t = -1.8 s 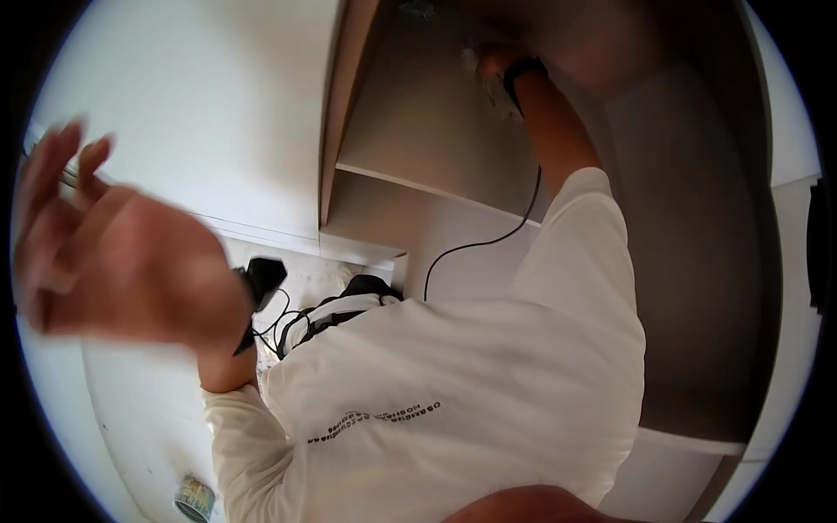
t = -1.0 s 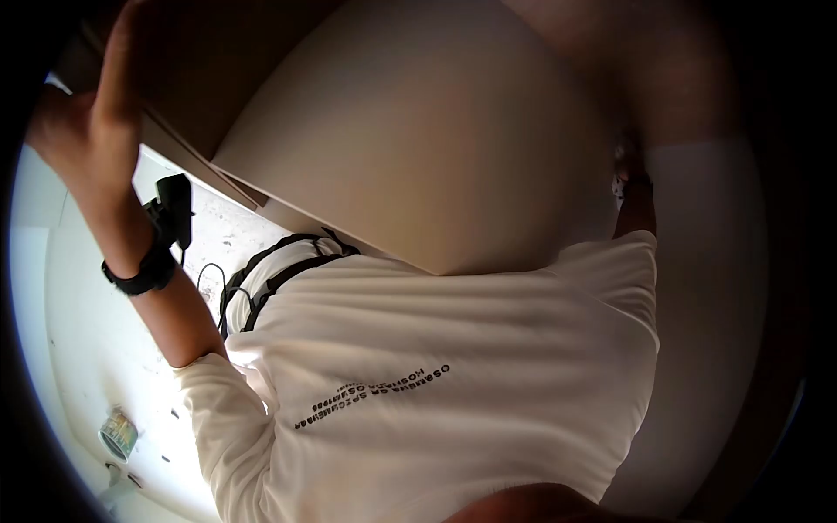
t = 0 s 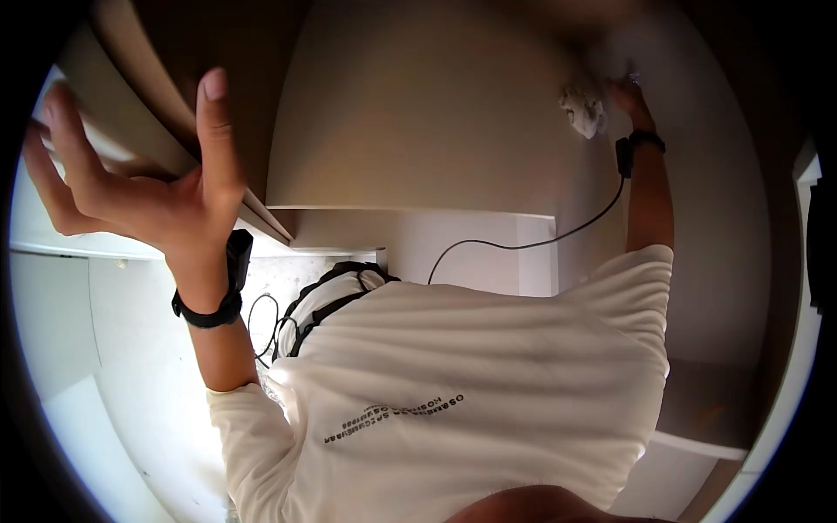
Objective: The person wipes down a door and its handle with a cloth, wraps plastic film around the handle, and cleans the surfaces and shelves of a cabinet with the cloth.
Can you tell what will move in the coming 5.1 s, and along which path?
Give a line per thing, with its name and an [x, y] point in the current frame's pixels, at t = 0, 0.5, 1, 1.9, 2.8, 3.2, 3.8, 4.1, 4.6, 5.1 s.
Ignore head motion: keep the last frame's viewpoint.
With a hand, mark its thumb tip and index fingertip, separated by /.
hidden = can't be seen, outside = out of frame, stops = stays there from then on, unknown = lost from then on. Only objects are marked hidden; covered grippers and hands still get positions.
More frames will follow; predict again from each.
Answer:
off-white cleaning cloth: [582, 110] [577, 103] [581, 84] outside [441, 9] [452, 11] [468, 25] [465, 25] [437, 32] [375, 54]
clear plastic film sleeve: hidden hidden hidden hidden hidden hidden hidden hidden [362, 9] [266, 172]
left hand: [220, 68]/[68, 86] [255, 84]/[82, 87] [199, 106]/[76, 137] [209, 74]/[86, 89] [197, 133]/[119, 150] [186, 126]/[120, 124] [207, 120]/[141, 124] [200, 133]/[145, 134] [221, 115]/[162, 116] [276, 231]/[220, 178]
right hand: [597, 81]/[612, 77] [558, 109]/[571, 109] [572, 99]/[576, 94] [382, 19]/outside [465, 25]/[476, 23] [464, 37]/[471, 28] [467, 36]/[472, 30] [455, 25]/[457, 22] [376, 28]/[362, 15] [340, 223]/[255, 166]

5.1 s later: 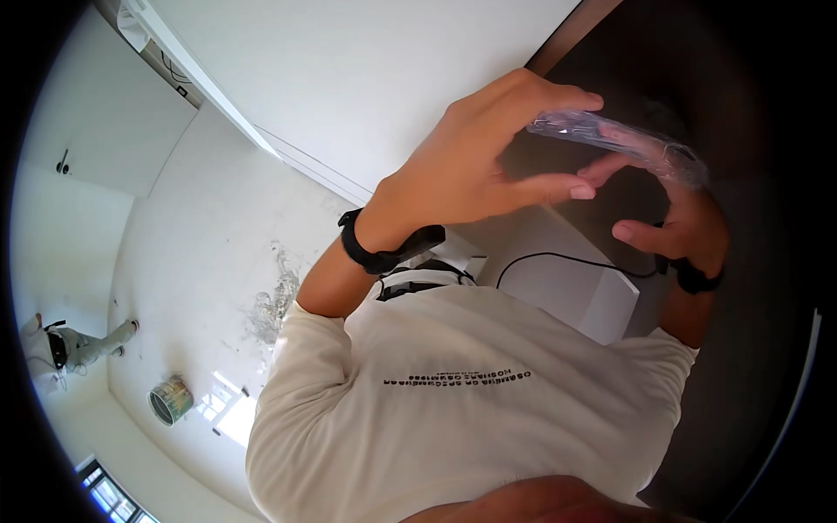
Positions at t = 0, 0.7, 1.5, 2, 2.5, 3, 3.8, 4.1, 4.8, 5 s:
off-white cleaning cloth: [662, 118] [662, 118] [662, 118] [657, 126] [665, 109] [678, 100] [701, 63] [718, 58] [676, 91] [687, 130]
clear plastic film sleeve: [617, 141] [508, 114] [422, 84] [414, 97] [443, 102] [434, 73] [408, 62] [409, 78] [382, 12] [302, 62]
left hand: [577, 194]/[588, 104] [482, 135]/[493, 84] [406, 104]/[397, 72] [397, 119]/[389, 94] [415, 120]/[396, 92] [408, 96]/[377, 66] [376, 79]/[340, 46] [380, 91]/[349, 55] [310, 61]/[331, 6] [255, 101]/[288, 43]
right hand: [617, 233]/[601, 126] [538, 221]/[480, 119] [563, 205]/[528, 123] [646, 140]/[662, 134] [656, 113]/[663, 111] [654, 95]/[665, 86] [699, 44]/[707, 43] [704, 45]/[715, 39] [677, 88]/[663, 76] [681, 135]/[676, 119]

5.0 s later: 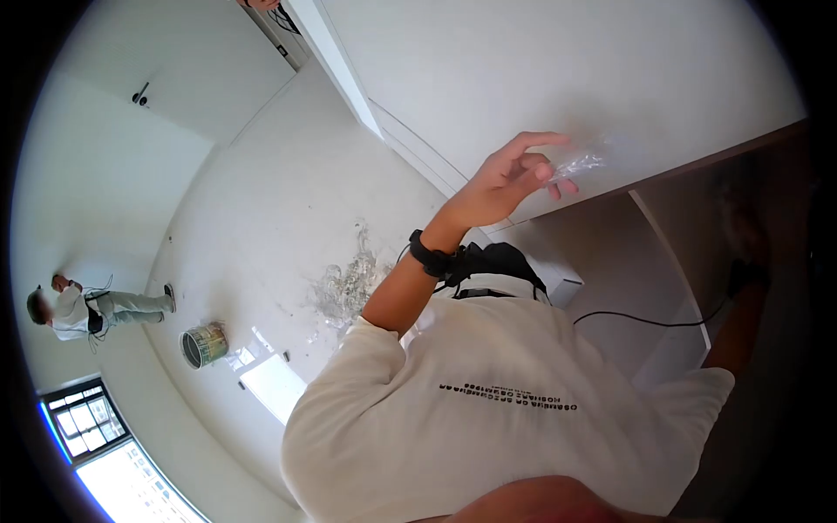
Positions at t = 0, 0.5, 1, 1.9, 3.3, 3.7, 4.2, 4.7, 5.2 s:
off-white cleaning cloth: [741, 216] [639, 212] [472, 45] outside [509, 22] [421, 117] [456, 152] [627, 39] [742, 306]
clear plastic film sleeve: [578, 162] [442, 138] [372, 98] [300, 44] [338, 74] [339, 102] [397, 141] [444, 125] [543, 225]
left hand: [546, 171]/[565, 140] [425, 153]/[439, 125] [369, 106]/[383, 88] [299, 48]/[313, 50] [321, 92]/[360, 48] [315, 116]/[368, 86] [375, 152]/[421, 134] [433, 154]/[445, 133] [542, 246]/[533, 235]
right hand: [735, 220]/[735, 206] [698, 232]/[738, 220] [514, 55]/[535, 25] outside outside [433, 132]/[449, 117] [481, 177]/[496, 188] [605, 70]/[639, 71] [734, 296]/[749, 310]

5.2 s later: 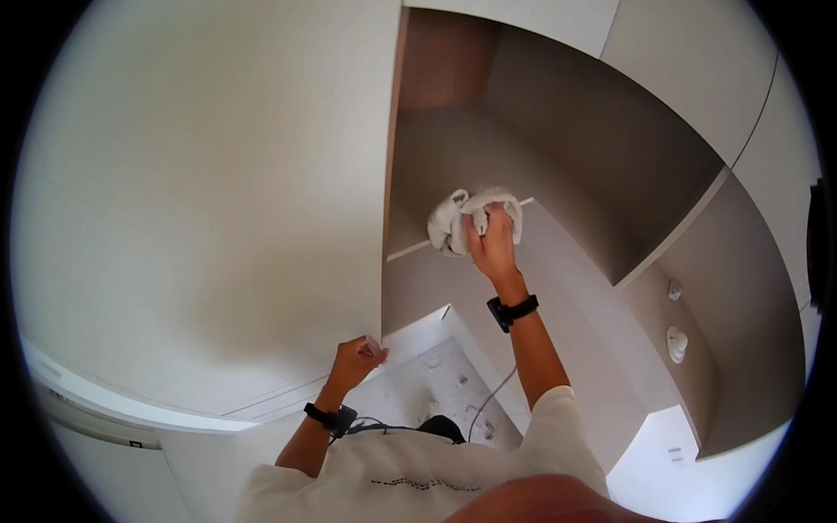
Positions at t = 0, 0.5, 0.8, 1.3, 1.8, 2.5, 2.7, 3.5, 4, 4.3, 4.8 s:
off-white cleaning cloth: [471, 217] [507, 146] [504, 152] [482, 124] [467, 67] [439, 47] [396, 60] [387, 112] [432, 126] [404, 190] [410, 186]
clear plastic film sleeve: [371, 346] [429, 215] [433, 203] [426, 197] [415, 206] [419, 198] [419, 196] [427, 260] [392, 240] [414, 246] [442, 242]
left hand: [386, 353]/[376, 356] [446, 222]/[438, 209] [453, 211]/[432, 192] [451, 205]/[419, 189] [432, 214]/[417, 195] [429, 203]/[420, 185] [433, 202]/[422, 187] [444, 245]/[430, 243] [422, 260]/[397, 227] [435, 276]/[412, 244] [469, 267]/[443, 226]
right hand: [465, 215]/[480, 202] [491, 169]/[494, 139] [499, 174]/[507, 148] [478, 125]/[478, 114] [452, 60]/[462, 51] [435, 36]/[443, 37] [392, 37]/[403, 33] [404, 105]/[395, 100] [438, 121]/[429, 126] [427, 196]/[418, 186] [420, 190]/[392, 177]

